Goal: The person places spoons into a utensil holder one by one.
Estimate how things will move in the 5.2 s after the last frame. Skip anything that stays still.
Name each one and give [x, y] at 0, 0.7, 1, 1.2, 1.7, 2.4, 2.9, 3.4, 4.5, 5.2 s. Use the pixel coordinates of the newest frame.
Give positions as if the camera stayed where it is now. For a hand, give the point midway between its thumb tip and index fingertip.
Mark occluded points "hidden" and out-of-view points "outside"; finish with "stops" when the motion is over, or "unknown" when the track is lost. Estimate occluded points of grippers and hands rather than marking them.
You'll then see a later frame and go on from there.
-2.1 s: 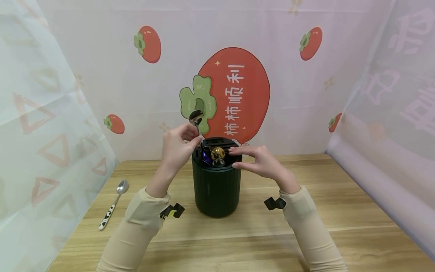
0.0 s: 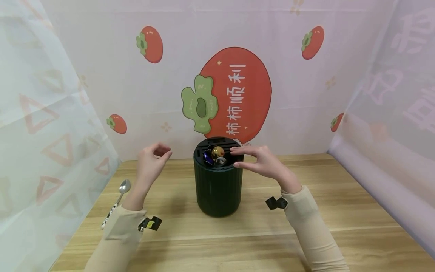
left hand: [170, 152] [156, 164] [153, 170] [151, 174] [140, 181] [128, 188] [120, 195] [116, 201] unknown

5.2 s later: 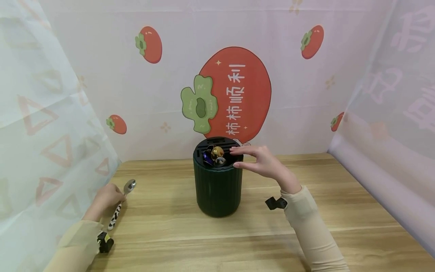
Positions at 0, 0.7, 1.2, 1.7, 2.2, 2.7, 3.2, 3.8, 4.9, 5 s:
spoon with cow-print handle: [121, 205] [122, 203] [126, 199] [130, 194] [137, 188] [145, 183] [152, 177] [160, 170] [176, 154] [178, 153]
left hand: [119, 203] [118, 201] [122, 197] [128, 191] [136, 184] [144, 178] [151, 173] [158, 165] [175, 150] [176, 149]

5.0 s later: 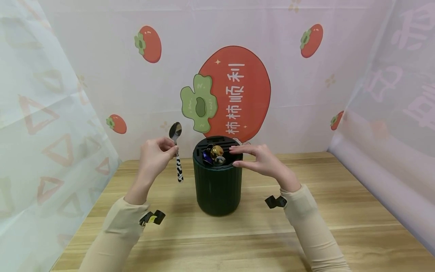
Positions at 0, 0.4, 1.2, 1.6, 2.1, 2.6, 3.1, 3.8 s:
spoon with cow-print handle: [177, 153] [180, 148] [184, 134] [187, 128] [193, 129] [199, 135] [200, 140] hidden
left hand: [175, 149] [178, 143] [182, 130] [186, 124] [192, 125] [198, 132] [199, 138] unknown

